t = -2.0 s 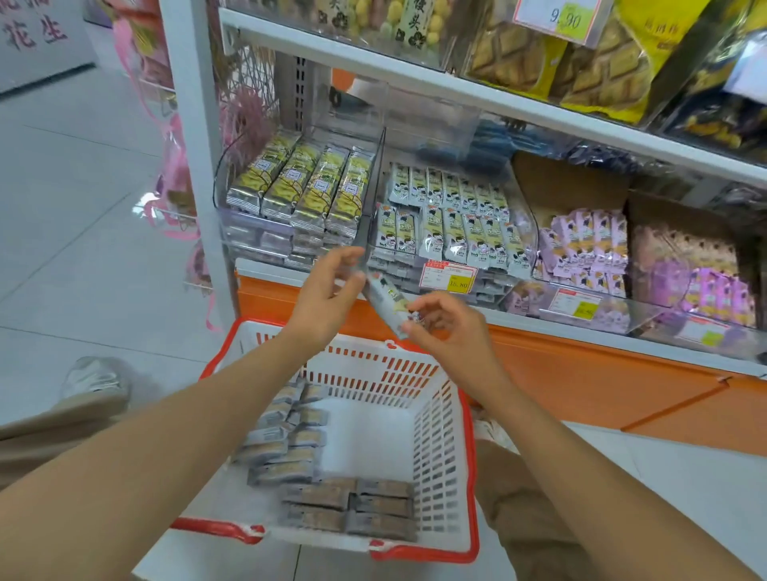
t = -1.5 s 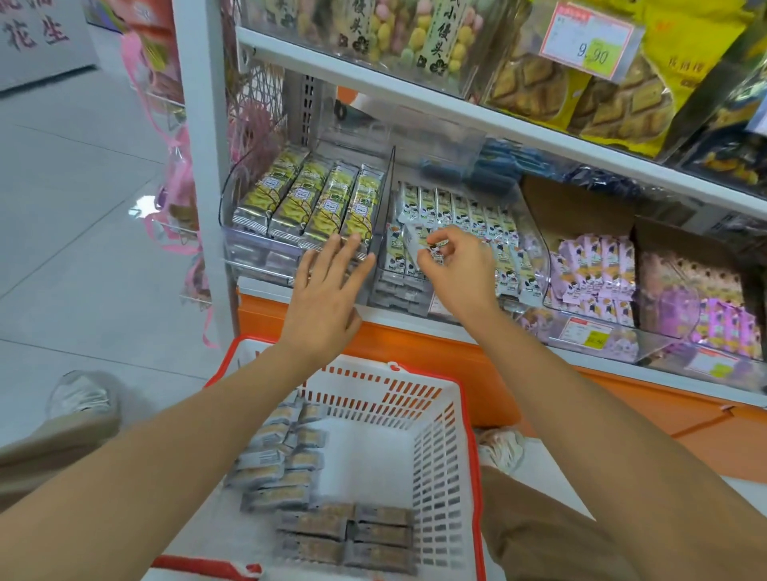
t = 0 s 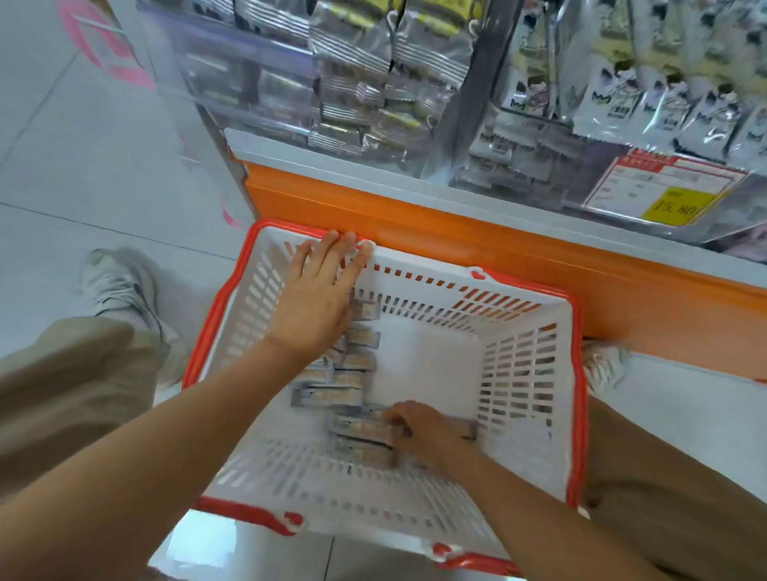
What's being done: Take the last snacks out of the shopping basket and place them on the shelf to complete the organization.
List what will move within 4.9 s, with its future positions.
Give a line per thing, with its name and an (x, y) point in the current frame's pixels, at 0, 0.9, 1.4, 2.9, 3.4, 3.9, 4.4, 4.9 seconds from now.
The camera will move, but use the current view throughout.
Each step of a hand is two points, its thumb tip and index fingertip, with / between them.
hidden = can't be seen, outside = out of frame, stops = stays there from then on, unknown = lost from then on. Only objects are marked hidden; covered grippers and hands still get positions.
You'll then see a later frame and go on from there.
small white snack packet: (364, 428) (431, 352) (487, 311) (549, 33) stops
small white snack packet: (439, 474) (439, 474) (439, 474) (439, 474) (439, 474) (418, 465) (429, 433) (478, 318)
left hand: (346, 299)/(361, 244) (418, 359)/(434, 314) (474, 311)/(487, 302) (384, 267)/(414, 202) (364, 298)/(380, 227) (361, 294)/(384, 230) (366, 299)/(383, 239) (441, 270)/(458, 313)
right hand: (391, 430)/(385, 416) (456, 340)/(452, 343) (477, 358)/(500, 304) (500, 235)/(491, 217) (412, 421)/(412, 408) (422, 459)/(417, 459) (422, 429)/(419, 410) (498, 361)/(519, 329)

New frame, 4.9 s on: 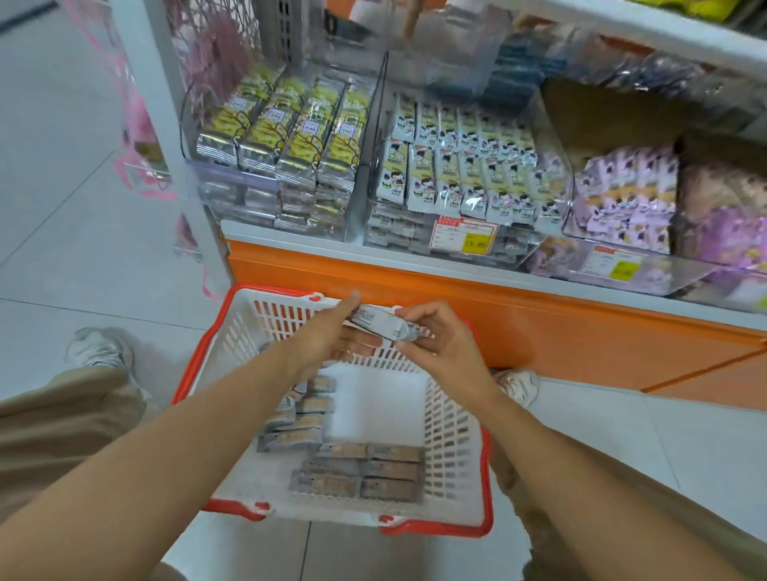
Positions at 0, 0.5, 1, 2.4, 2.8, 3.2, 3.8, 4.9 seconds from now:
small white snack packet: (387, 323) (412, 294) (549, 138) (528, 125) (529, 133) stops
small white snack packet: (395, 453) (395, 453) (395, 453) (395, 453) (395, 453) (395, 453) (378, 452) (404, 312)
left hand: (360, 295)/(376, 325) (398, 263)/(403, 263) (415, 234)/(425, 181) (403, 230)/(424, 176) (389, 282)/(407, 253) (326, 342)/(334, 291) (323, 349)/(334, 294) (370, 296)/(377, 322)
right hand: (399, 344)/(408, 322) (430, 329)/(431, 307) (554, 155)/(566, 138) (521, 133)/(543, 116) (441, 242)/(436, 227) (377, 399)/(375, 385) (388, 460)/(379, 442) (408, 329)/(421, 304)

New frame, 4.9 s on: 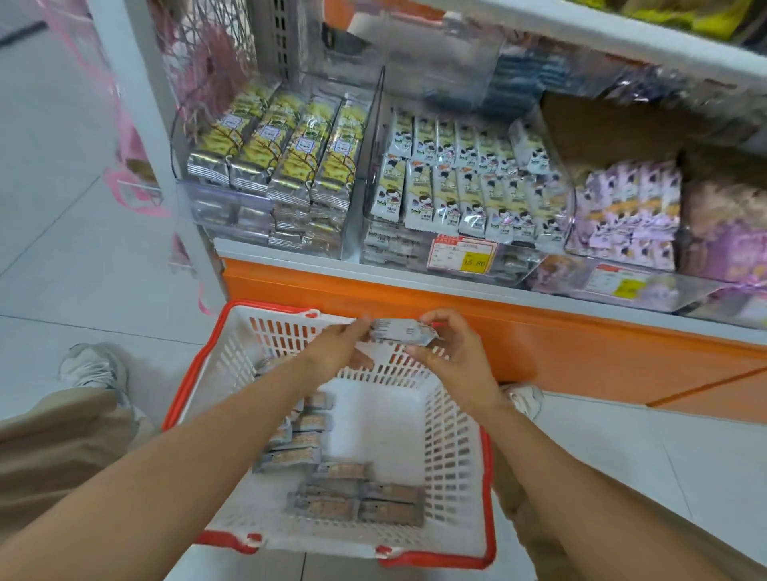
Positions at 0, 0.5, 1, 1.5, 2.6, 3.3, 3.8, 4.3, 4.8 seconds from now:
small white snack packet: (401, 332) (429, 303) (514, 139) (506, 136) (511, 144) stops
small white snack packet: (342, 470) (342, 470) (342, 470) (342, 470) (342, 470) (337, 472) (355, 445) (385, 366) (401, 307)
left hand: (367, 315)/(374, 341) (406, 269)/(408, 274) (393, 248)/(405, 190) (377, 252)/(400, 192) (319, 358)/(332, 312) (314, 347)/(322, 304) (320, 348)/(326, 302) (376, 377)/(383, 351) (397, 328)/(407, 312)
right hand: (406, 350)/(419, 325) (438, 332)/(448, 310) (526, 152)/(534, 141) (507, 136)/(523, 133) (371, 373)/(368, 364) (360, 465)/(354, 455) (362, 448)/(362, 434) (392, 365)/(399, 348) (413, 352)/(425, 322)

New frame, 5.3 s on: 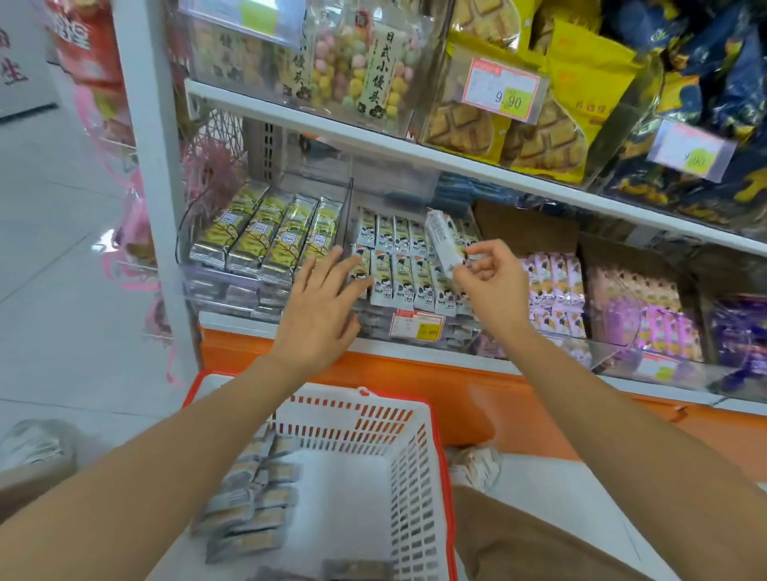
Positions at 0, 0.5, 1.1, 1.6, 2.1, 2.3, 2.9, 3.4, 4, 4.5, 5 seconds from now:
small white snack packet: (446, 243) (431, 222) (433, 230) (435, 231) stops
small white snack packet: (357, 569) (357, 569) (357, 569) (357, 569) (357, 569) (357, 569) (336, 571) (342, 536) (362, 397) (379, 377) (424, 274)
left hand: (351, 313)/(366, 278) (340, 317)/(357, 268) (337, 318)/(357, 269) (337, 321)/(359, 268) (315, 390)/(328, 359) (290, 421)/(300, 373) (273, 426)/(281, 376) (276, 423)/(285, 370) (343, 366)/(335, 383) (354, 344)/(349, 350) (357, 304)/(359, 260)
right hand: (455, 267)/(465, 254) (436, 228)/(445, 220) (428, 238)/(441, 232) (431, 244)/(444, 232) (352, 371)/(351, 361) (334, 447)/(335, 436) (333, 578)/(335, 554) (338, 530)/(334, 522) (372, 423)/(376, 402) (381, 406)/(383, 385) (432, 298)/(439, 282)

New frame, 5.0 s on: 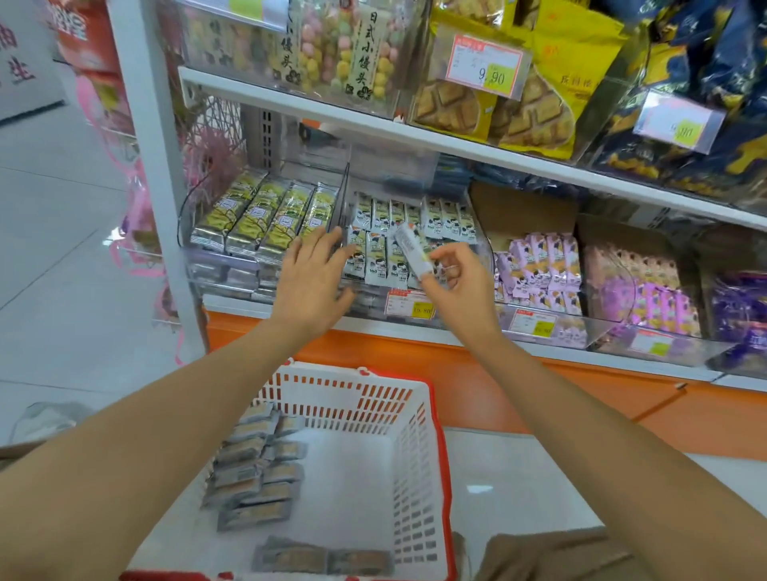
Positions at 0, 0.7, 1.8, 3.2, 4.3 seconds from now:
small white snack packet: (413, 250) (415, 209) (413, 215) stops
small white snack packet: (289, 424) (289, 424) (289, 424) (295, 422) (340, 351)
left hand: (351, 282)/(352, 240) (330, 302)/(342, 246) (311, 350)/(322, 322) (253, 387)/(268, 346) (337, 351)/(343, 342)
right hand: (422, 274)/(429, 259) (414, 213)/(423, 208) (363, 297)/(358, 287) (305, 423)/(307, 419) (355, 364)/(358, 342)

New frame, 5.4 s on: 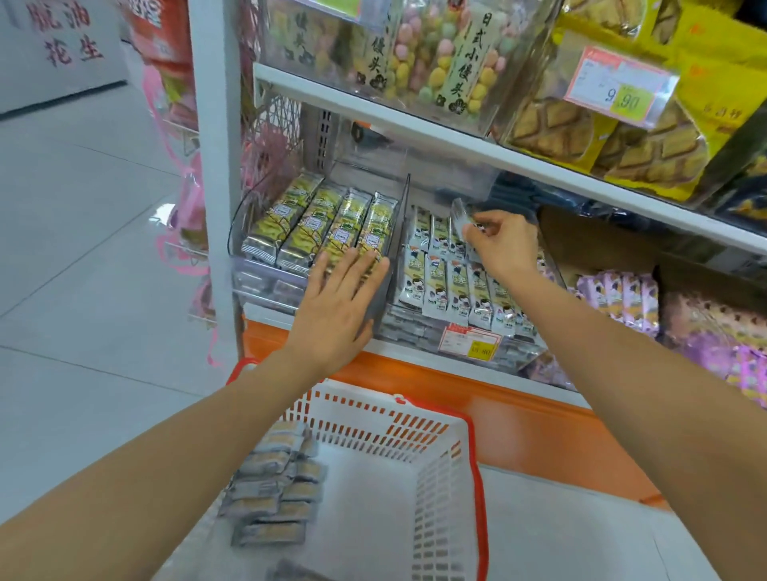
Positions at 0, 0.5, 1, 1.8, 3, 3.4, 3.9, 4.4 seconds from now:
small white snack packet: (308, 471) (308, 471) (308, 471) (306, 465) (357, 405) (399, 362) (458, 255) (444, 217)
left hand: (365, 318)/(378, 258) (366, 319)/(380, 260) (289, 378)/(302, 332) (226, 440)/(226, 399) (352, 404)/(355, 396) (387, 359)/(395, 354) (368, 310)/(380, 260) (355, 311)/(367, 267)
right hand: (467, 222)/(476, 212) (452, 231)/(463, 226) (357, 331)/(350, 328) (302, 445)/(297, 442) (369, 382)/(370, 366) (412, 406)/(425, 364) (466, 272)/(478, 258) (438, 212)/(450, 197)

